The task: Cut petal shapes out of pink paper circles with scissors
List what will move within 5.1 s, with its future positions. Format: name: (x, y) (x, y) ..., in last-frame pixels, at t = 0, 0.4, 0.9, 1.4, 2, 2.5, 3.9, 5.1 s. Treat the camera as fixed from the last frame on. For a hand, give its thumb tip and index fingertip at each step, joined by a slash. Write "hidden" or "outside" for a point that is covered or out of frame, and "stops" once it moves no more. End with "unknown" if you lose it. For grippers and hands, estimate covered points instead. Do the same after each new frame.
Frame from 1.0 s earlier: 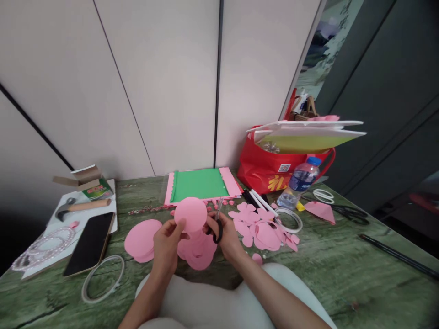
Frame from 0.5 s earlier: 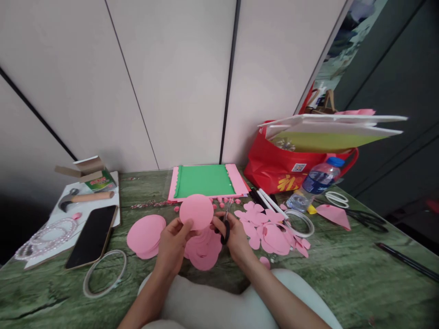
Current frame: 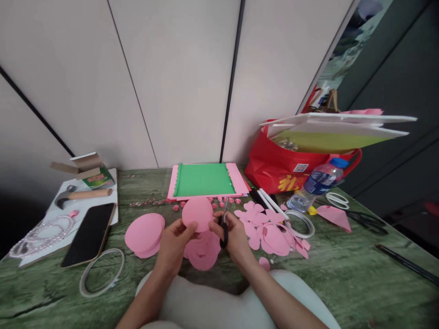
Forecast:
pink paper circle: (198, 214) (194, 216) (188, 214) (187, 218) stops
black-handled scissors: (224, 227) (226, 227) (208, 245) (210, 242) stops
left hand: (199, 223)/(199, 222) (203, 225)/(202, 239) (201, 224)/(198, 240) (201, 226)/(197, 226) (204, 226)/(201, 236) (203, 226)/(200, 235) (204, 229)/(201, 242) (204, 229)/(197, 250)
right hand: (209, 223)/(216, 216) (209, 225)/(215, 219) (193, 261)/(200, 241) (196, 253)/(200, 242) (197, 256)/(202, 244) (198, 256)/(202, 244) (198, 255)/(205, 243) (196, 258)/(205, 240)

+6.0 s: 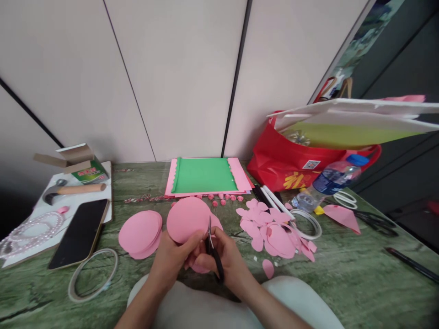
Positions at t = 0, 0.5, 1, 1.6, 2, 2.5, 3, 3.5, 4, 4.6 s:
right hand: (197, 266)/(203, 243) (197, 264)/(204, 245) (196, 262)/(206, 248) (196, 265)/(206, 245) (195, 263)/(205, 246) (196, 256)/(205, 247) (194, 262)/(206, 248) (195, 262)/(206, 245) (196, 254)/(206, 247) (195, 264)/(208, 244)

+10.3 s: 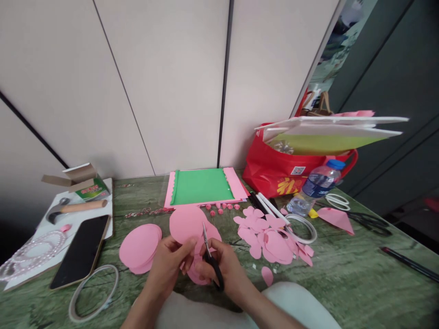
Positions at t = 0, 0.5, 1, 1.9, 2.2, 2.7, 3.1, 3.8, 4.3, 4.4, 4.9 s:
pink paper circle: (188, 226) (189, 229) (190, 228) (192, 230) (195, 231) (198, 228) (200, 231) (192, 234) stops
black-handled scissors: (210, 259) (211, 257) (212, 256) (213, 256) (217, 255) (220, 253) (220, 256) (213, 261) stops
left hand: (198, 238)/(191, 256) (201, 242)/(194, 263) (201, 242)/(194, 257) (203, 242)/(195, 259) (205, 244)/(197, 260) (206, 241)/(200, 253) (209, 243)/(201, 259) (199, 246)/(194, 259) (199, 248)/(194, 260) (199, 247)/(197, 259) (200, 247)/(193, 264)
right hand: (189, 270)/(203, 259) (193, 272)/(203, 250) (193, 271)/(206, 254) (195, 273)/(207, 253) (201, 271)/(209, 252) (205, 267)/(213, 256) (204, 270)/(213, 252) (195, 273)/(204, 258) stops

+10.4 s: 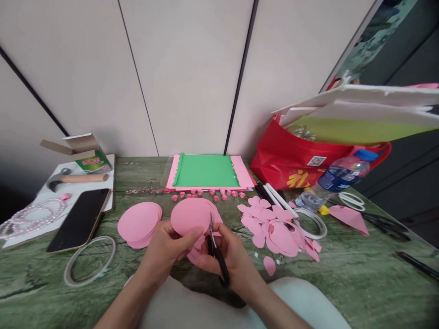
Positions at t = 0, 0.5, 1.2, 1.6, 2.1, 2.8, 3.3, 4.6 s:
pink paper circle: (192, 217) (192, 215) (192, 210) (187, 212) (194, 268) outside (213, 268) (204, 246)
black-handled scissors: (215, 249) (216, 251) (217, 249) (213, 252) outside outside outside (236, 291)
left hand: (203, 230)/(191, 245) (202, 229)/(191, 246) (199, 223)/(191, 239) (201, 225)/(190, 245) (227, 298)/(203, 328) outside (229, 293)/(223, 300) (223, 259)/(220, 269)
right hand: (193, 268)/(206, 239) (196, 273)/(207, 247) (195, 265)/(206, 249) (191, 270)/(203, 246) unknown

